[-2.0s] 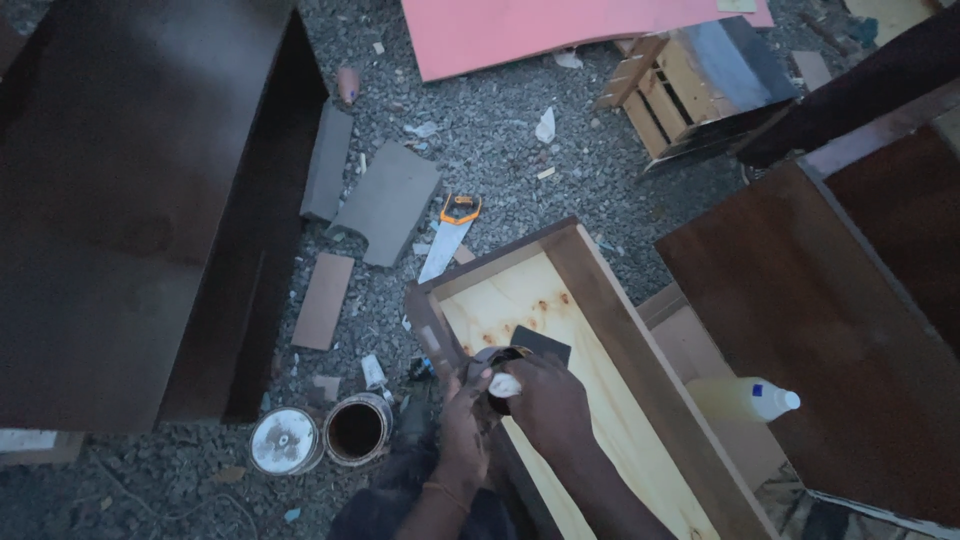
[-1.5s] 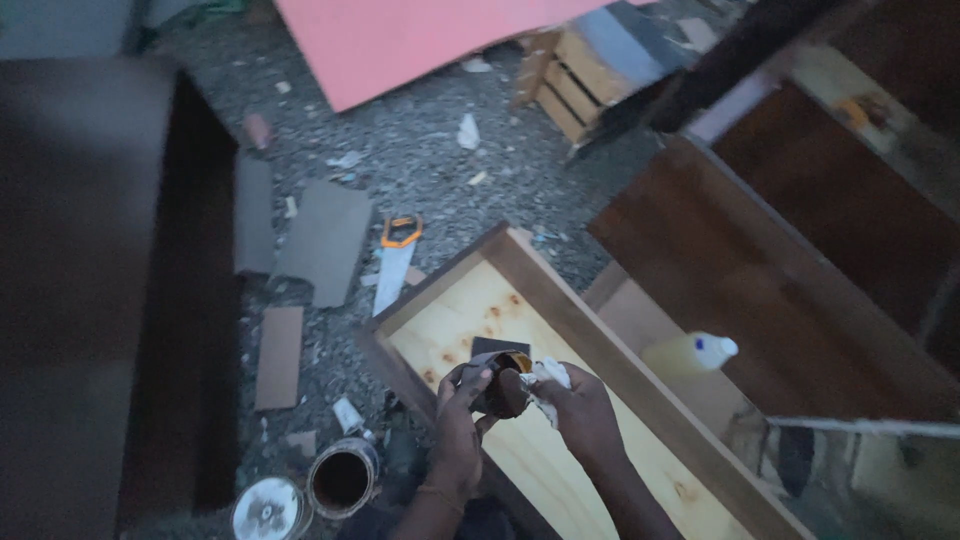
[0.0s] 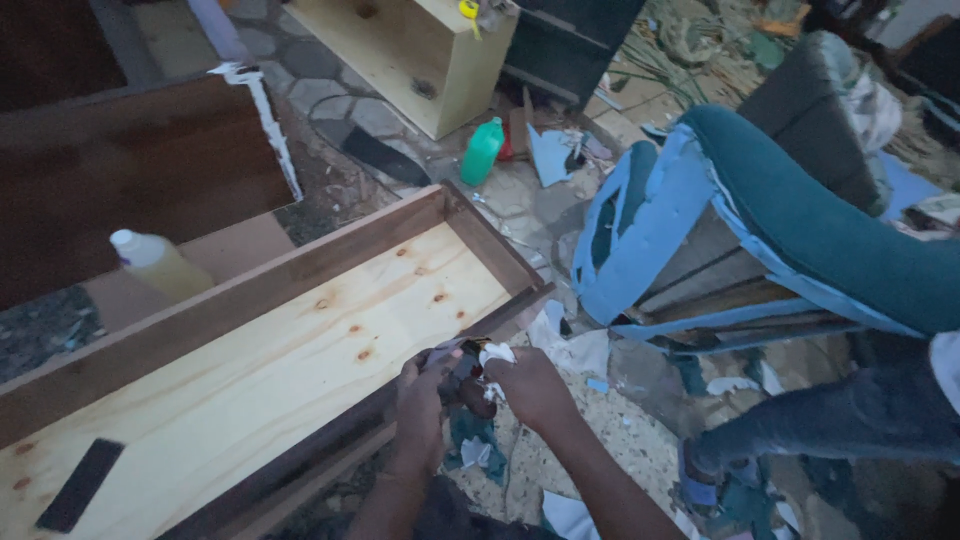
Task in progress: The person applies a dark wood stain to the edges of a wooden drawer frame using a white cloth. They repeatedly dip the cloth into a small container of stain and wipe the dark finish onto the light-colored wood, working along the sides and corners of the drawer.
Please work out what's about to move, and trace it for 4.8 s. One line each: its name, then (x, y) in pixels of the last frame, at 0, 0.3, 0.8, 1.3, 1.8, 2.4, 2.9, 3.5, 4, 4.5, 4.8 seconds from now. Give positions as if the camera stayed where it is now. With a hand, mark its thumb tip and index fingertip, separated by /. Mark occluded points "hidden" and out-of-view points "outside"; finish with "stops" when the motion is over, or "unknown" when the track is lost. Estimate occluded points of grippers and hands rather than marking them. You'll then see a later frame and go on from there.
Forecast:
small cup of dark stain: (462, 369) (451, 363) (417, 400) (337, 462) (375, 463) (508, 457) (518, 416) (509, 427) (452, 469) outside outside
stained white cloth: (489, 372) (490, 368) (453, 384) (375, 449) (398, 473) (536, 467) (540, 422) (535, 431) (484, 478) outside outside
left hand: (454, 352)/(443, 351) (438, 349)/(429, 347) (418, 375)/(392, 377) (319, 453)/(314, 440) (361, 451)/(348, 436) (503, 440)/(495, 429) (517, 397)/(501, 386) (507, 406)/(498, 395) (446, 455)/(443, 446) outside/(258, 512) outside
right hand: (489, 364)/(506, 381) (490, 357)/(498, 370) (451, 375)/(454, 391) (372, 441)/(394, 445) (394, 467)/(421, 479) (533, 456)/(549, 491) (536, 416)/(553, 444) (525, 417)/(542, 454) (471, 469)/(495, 504) (300, 529)/outside outside

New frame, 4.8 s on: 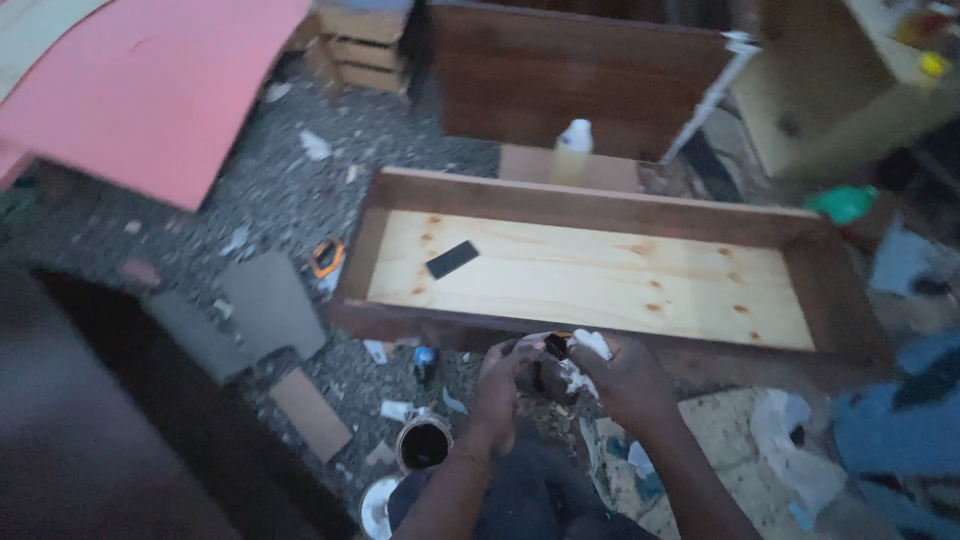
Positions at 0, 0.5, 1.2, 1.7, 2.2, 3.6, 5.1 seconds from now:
small cup of dark stain: (545, 360) (446, 346) (410, 329) (403, 358) (387, 358) (393, 348) (381, 346)
stained white cloth: (582, 360) (481, 343) (447, 299) (412, 293) (403, 306) (367, 292) (362, 290)
left hand: (547, 335)/(528, 339) (427, 342)/(426, 342) (388, 328)/(387, 326) (397, 372)/(386, 364) (373, 367)/(376, 369) (378, 360)/(378, 357) (366, 360)/(368, 352)
right hand: (579, 346)/(584, 375) (474, 334)/(464, 346) (426, 285)/(429, 300) (413, 301)/(402, 294) (413, 300)/(396, 311) (371, 307)/(378, 291) (364, 304)/(369, 300)

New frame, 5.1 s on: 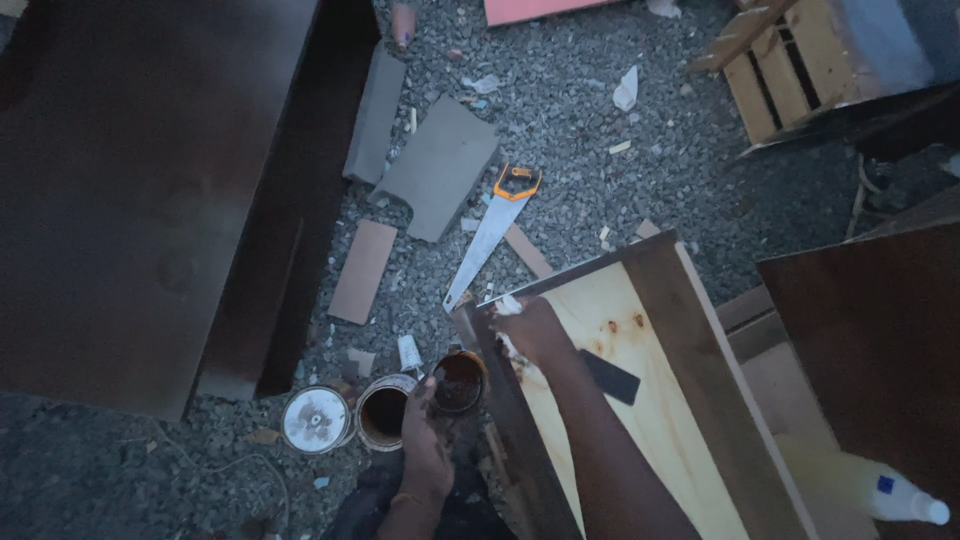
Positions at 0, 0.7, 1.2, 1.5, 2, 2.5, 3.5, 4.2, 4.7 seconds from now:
small cup of dark stain: (456, 384) (455, 399) (496, 482) outside outside outside outside outside outside
stained white cloth: (506, 310) (572, 467) (535, 513) outside outside outside outside outside outside
left hand: (430, 382)/(441, 368) (427, 390)/(436, 378) (480, 464)/(481, 445) outside/(486, 508) outside outside outside outside outside
right hand: (491, 324)/(499, 326) (556, 466)/(574, 463) (516, 533)/(536, 492) outside outside outside outside outside outside

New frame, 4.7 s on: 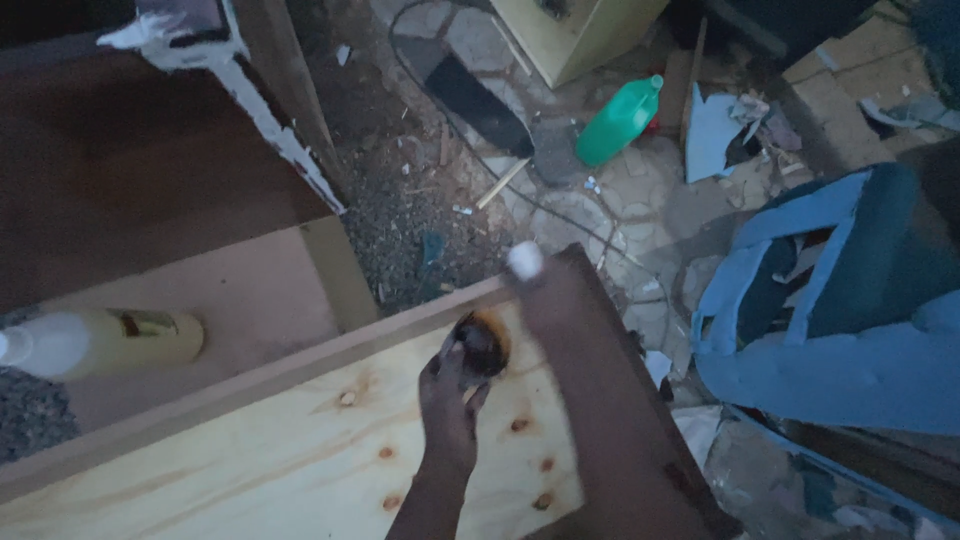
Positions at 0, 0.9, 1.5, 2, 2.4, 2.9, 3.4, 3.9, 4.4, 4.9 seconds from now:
small cup of dark stain: (478, 347) (356, 408) (234, 468) (165, 496) (132, 528) (133, 539) (153, 534) (183, 510) (166, 468) (187, 464)
stained white cloth: (525, 262) (407, 304) (246, 377) (234, 397) (123, 534) (143, 536) (226, 525) (209, 535) (215, 389) (287, 383)
left hand: (453, 345)/(451, 343) (380, 453)/(338, 418) (266, 516)/(218, 481) outside/(133, 517) outside/(115, 528) outside/(118, 538) outside/(132, 527) (138, 526)/(161, 506) (128, 488)/(148, 479) (147, 493)/(164, 480)
right hand: (516, 264)/(538, 264) (410, 313)/(421, 303) (272, 396)/(253, 364) (210, 408)/(232, 403) outside/(136, 525) outside (229, 506)/(234, 516) (207, 521)/(203, 522) (232, 394)/(229, 372) (312, 394)/(308, 392)

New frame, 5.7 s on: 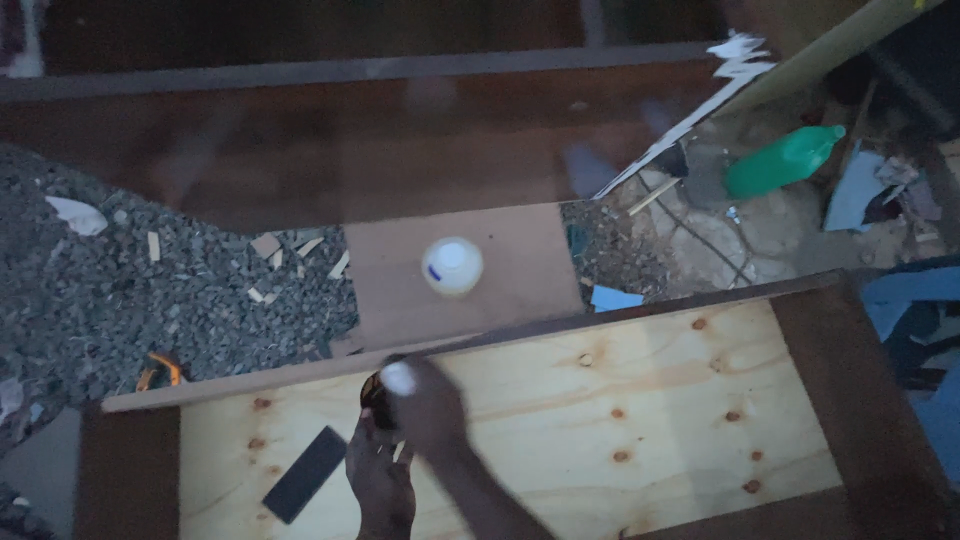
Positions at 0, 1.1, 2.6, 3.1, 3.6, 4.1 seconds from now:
small cup of dark stain: (379, 401) (334, 438) (346, 409) (360, 402) (330, 414) (259, 437)
stained white cloth: (396, 376) (347, 447) (415, 391) (517, 325) (576, 313) (292, 365)
left hand: (365, 419)/(375, 411) (306, 455)/(314, 439) (317, 420)/(320, 422) (334, 416)/(336, 425) (299, 424)/(305, 431) (237, 460)/(251, 454)
right hand: (406, 382)/(405, 369) (344, 465)/(350, 438) (394, 388)/(411, 387) (493, 334)/(507, 331) (553, 312)/(577, 317) (297, 383)/(300, 360)

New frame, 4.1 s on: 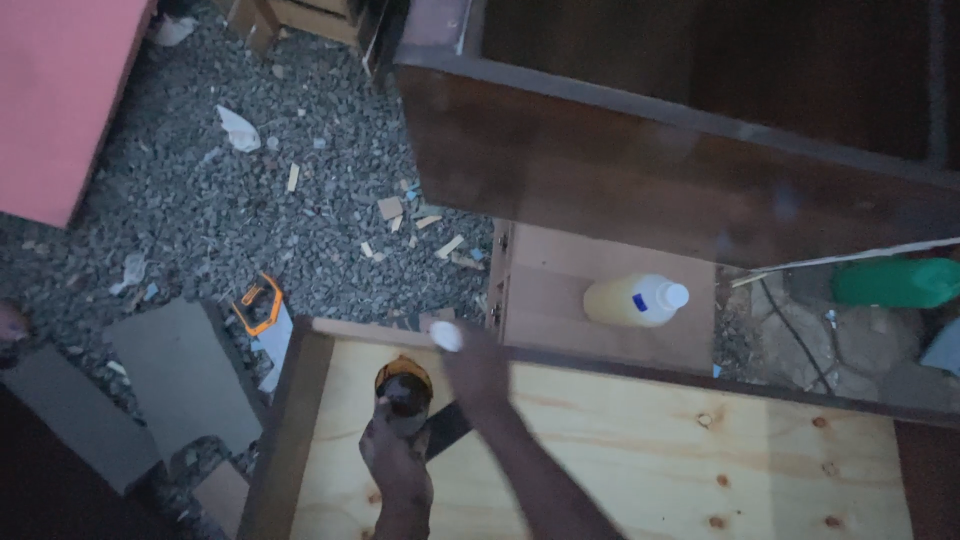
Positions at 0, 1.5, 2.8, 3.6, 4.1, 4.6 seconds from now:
small cup of dark stain: (402, 390) (346, 389) (380, 412) (354, 387) (334, 378) (337, 387)
stained white cloth: (444, 333) (478, 390) (425, 405) (429, 338) (436, 331) (346, 313)
left hand: (384, 405)/(388, 402) (328, 424)/(333, 416) (363, 415)/(359, 406) (326, 393)/(327, 394) (307, 384)/(302, 391) (310, 395)/(313, 402)
right hand: (446, 352)/(450, 331) (469, 416)/(484, 402) (425, 395)/(436, 404) (419, 354)/(423, 330) (415, 338)/(429, 327) (333, 322)/(356, 322)

